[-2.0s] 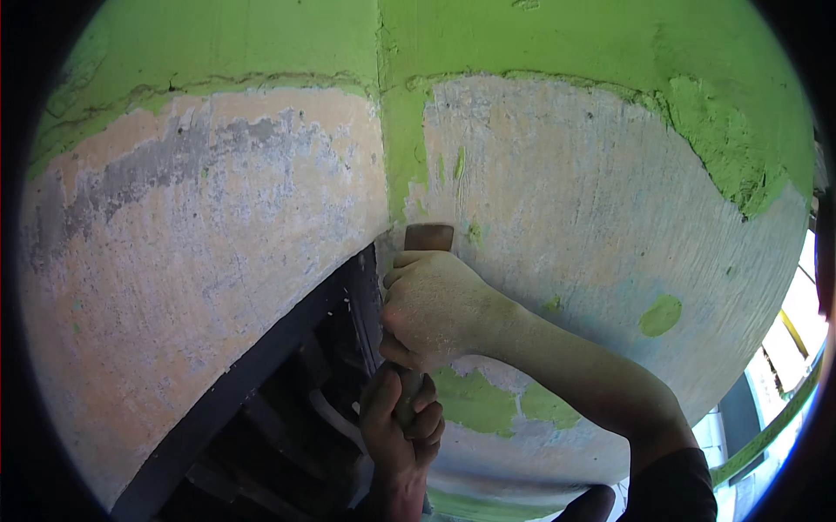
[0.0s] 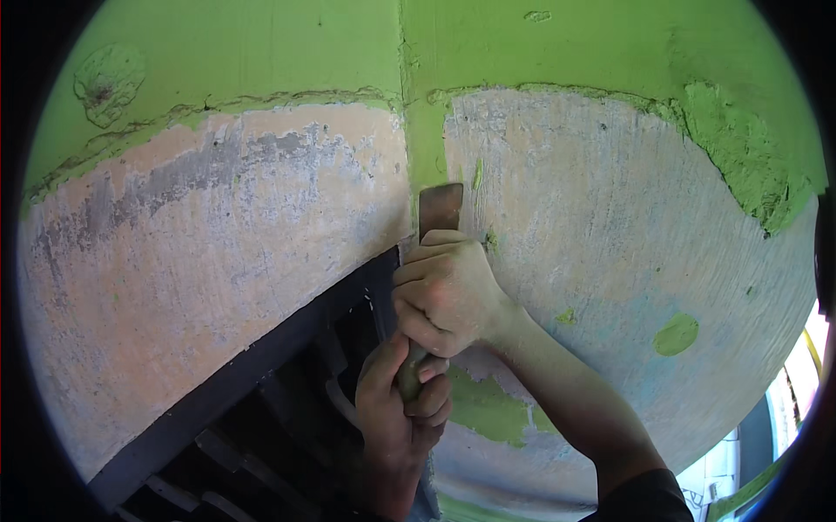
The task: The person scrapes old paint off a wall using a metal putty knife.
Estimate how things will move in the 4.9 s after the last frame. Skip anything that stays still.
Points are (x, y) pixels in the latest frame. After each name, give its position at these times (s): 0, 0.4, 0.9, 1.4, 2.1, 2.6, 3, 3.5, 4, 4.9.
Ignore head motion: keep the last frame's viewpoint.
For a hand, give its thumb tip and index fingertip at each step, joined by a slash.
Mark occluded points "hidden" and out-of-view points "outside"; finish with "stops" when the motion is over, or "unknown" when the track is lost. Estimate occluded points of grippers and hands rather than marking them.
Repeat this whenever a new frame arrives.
metal putty knife: (426, 294) (422, 290) (450, 331) (444, 319) (448, 297) (446, 300) (448, 282) (439, 238) (442, 234) (434, 256)
left hand: (388, 319)/(418, 324) (386, 330)/(424, 335) (419, 364)/(449, 362) (406, 353)/(441, 351) (407, 327)/(443, 328) (404, 329)/(436, 327) (407, 321)/(440, 329) (395, 289)/(428, 286) (401, 280)/(438, 262) (397, 308)/(431, 284)
right hand: (399, 291)/(422, 274) (407, 317)/(429, 295) (428, 352)/(442, 338) (437, 321)/(453, 308) (443, 293)/(462, 277) (443, 292)/(461, 276) (444, 290)/(460, 274) (435, 251)/(456, 236) (429, 237)/(459, 227) (423, 260)/(451, 248)

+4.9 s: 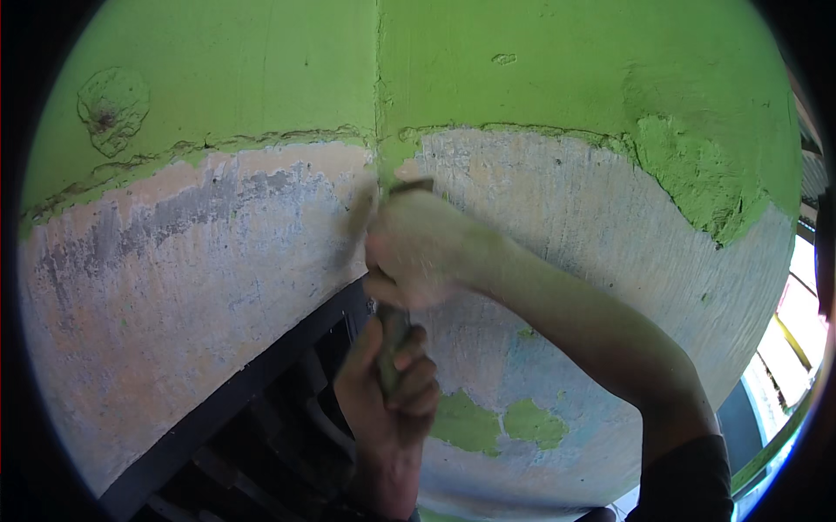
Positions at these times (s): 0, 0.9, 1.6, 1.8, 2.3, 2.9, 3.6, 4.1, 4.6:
metal putty knife: (398, 287) (393, 279) (514, 432) (537, 462) (550, 486) (519, 347) (451, 291) (435, 305) (418, 272)
left hand: (367, 336)/(398, 313) (368, 314)/(391, 308) (515, 457)/(524, 440) (530, 480)/(537, 466) (534, 497)/(542, 486) (555, 351)/(542, 357) (475, 253)/(458, 259) (463, 271)/(448, 275) (451, 248)/(430, 250)
right hand: (388, 291)/(413, 279) (381, 277)/(409, 268) (522, 467)/(528, 439) (529, 488)/(529, 465) (522, 513)/(534, 491) (521, 399)/(513, 373) (446, 307)/(433, 306) (425, 310)/(416, 314) (420, 295)/(409, 297)

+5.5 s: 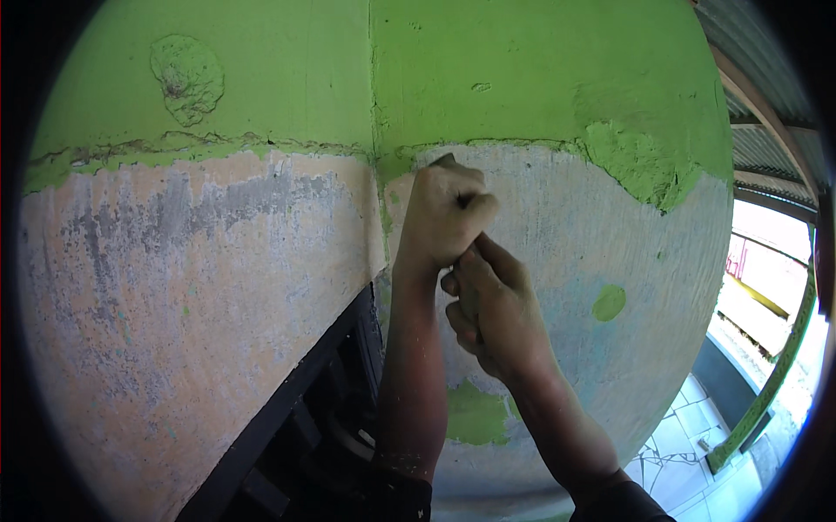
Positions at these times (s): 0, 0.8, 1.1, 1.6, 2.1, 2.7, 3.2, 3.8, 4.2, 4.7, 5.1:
metal putty knife: (464, 248) (431, 220) (433, 231) (433, 237) (429, 230) (430, 226) (465, 277) (438, 280) (428, 249) (429, 244) (492, 389)
left hand: (485, 211)/(465, 218) (447, 208)/(431, 212) (456, 216)/(438, 224) (460, 199)/(438, 208) (455, 204)/(432, 212) (454, 202)/(432, 214) (486, 238)/(466, 249) (455, 245)/(436, 253) (451, 213)/(426, 231) (450, 198)/(429, 211) (508, 381)/(492, 387)
right hand: (469, 254)/(451, 256) (429, 257)/(416, 247) (439, 263)/(424, 256) (435, 254)/(422, 245) (428, 255)/(416, 250) (429, 253)/(417, 245) (459, 285)/(446, 282) (431, 304)/(423, 293) (423, 274)/(411, 265) (427, 252)/(414, 248) (496, 419)/(486, 415)

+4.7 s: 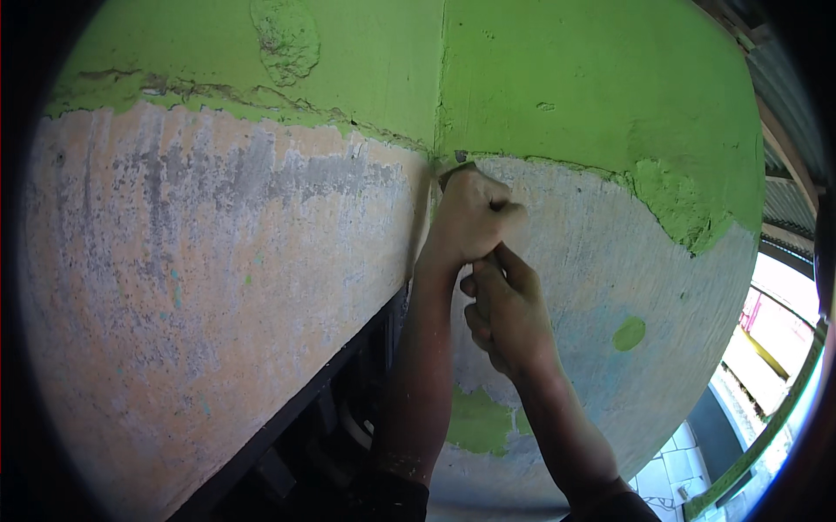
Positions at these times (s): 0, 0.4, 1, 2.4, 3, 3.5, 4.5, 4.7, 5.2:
metal putty knife: (481, 247) (508, 398) (519, 472) (464, 358) (470, 359) (470, 351) (435, 349) (440, 342) (444, 339)
left hand: (507, 205)/(485, 214) (525, 393)/(509, 396) (495, 456)/(491, 448) (459, 396)/(466, 380) (468, 388)/(469, 375) (466, 380)/(471, 364) (413, 378)/(433, 365) (423, 372)/(444, 364) (429, 367)/(446, 361)
right hand: (480, 254)/(467, 248) (507, 427)/(497, 422) (523, 491)/(521, 462) (455, 388)/(463, 370) (455, 386)/(459, 366) (452, 377)/(454, 360) (412, 360)/(426, 349) (422, 358)/(431, 348) (426, 354)/(439, 342)

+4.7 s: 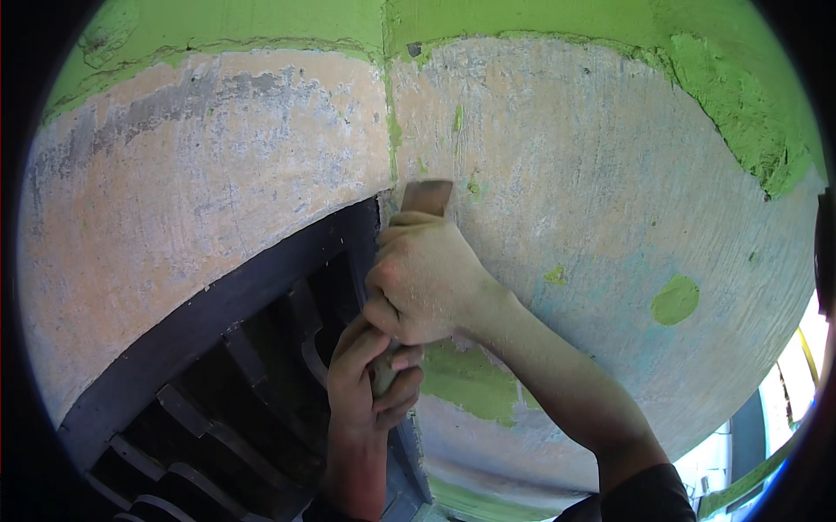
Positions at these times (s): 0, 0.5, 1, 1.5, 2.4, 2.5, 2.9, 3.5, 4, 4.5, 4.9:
metal putty knife: (404, 287) (405, 283) (400, 263) (404, 259) (466, 430) (458, 428) (440, 417) (430, 409) (415, 405) (469, 457) (524, 447)
left hand: (371, 324)/(399, 316) (377, 320)/(401, 313) (375, 293)/(397, 291) (377, 296)/(397, 295) (438, 466)/(452, 468) (428, 467)/(443, 467) (417, 445)/(439, 441) (417, 441)/(438, 433) (402, 433)/(413, 436) (469, 472)/(485, 465) (495, 467)/(491, 453)
right hand: (380, 307)/(401, 294) (381, 302)/(407, 287) (379, 281)/(402, 266) (378, 273)/(397, 259) (447, 455)/(465, 444) (437, 456)/(454, 444) (414, 428)/(435, 421) (412, 432)/(427, 423) (398, 428)/(404, 417) (479, 488)/(481, 482) (524, 482)/(527, 462)

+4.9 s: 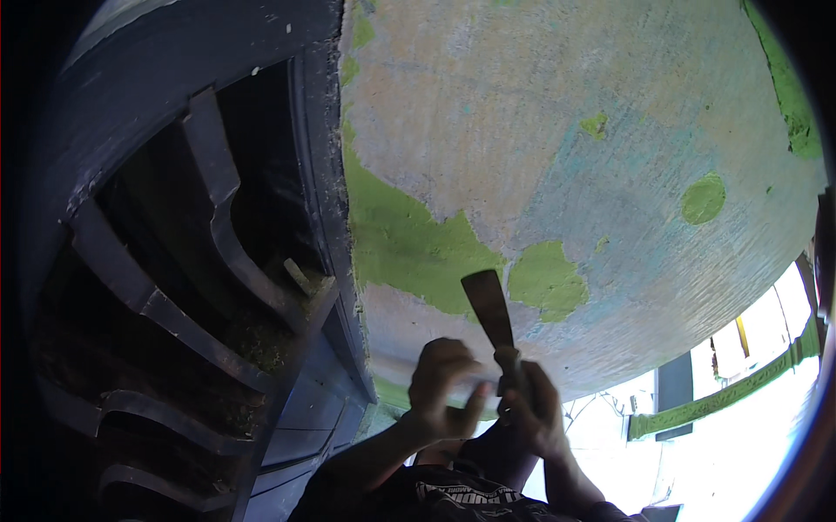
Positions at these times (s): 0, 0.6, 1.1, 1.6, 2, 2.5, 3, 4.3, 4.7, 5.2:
metal putty knife: (504, 351) (512, 279) (474, 261) (492, 275) (497, 285) (472, 276) (443, 266) (468, 407) (450, 402) (485, 398)
left hand: (484, 378)/(480, 361) (525, 276)/(509, 272) (500, 278)/(481, 268) (507, 278)/(486, 269) (515, 290)/(492, 281) (481, 278)/(458, 267) (451, 259)/(430, 254) (456, 409)/(458, 406) (456, 409)/(467, 412) (472, 411)/(474, 411)
right hand: (509, 393)/(508, 369) (527, 325)/(532, 275) (497, 311)/(494, 257) (514, 329)/(513, 278) (504, 326)/(498, 274) (492, 334)/(487, 274) (462, 321)/(463, 257) (475, 417)/(473, 426) (458, 421)/(447, 430) (496, 396)/(503, 380)

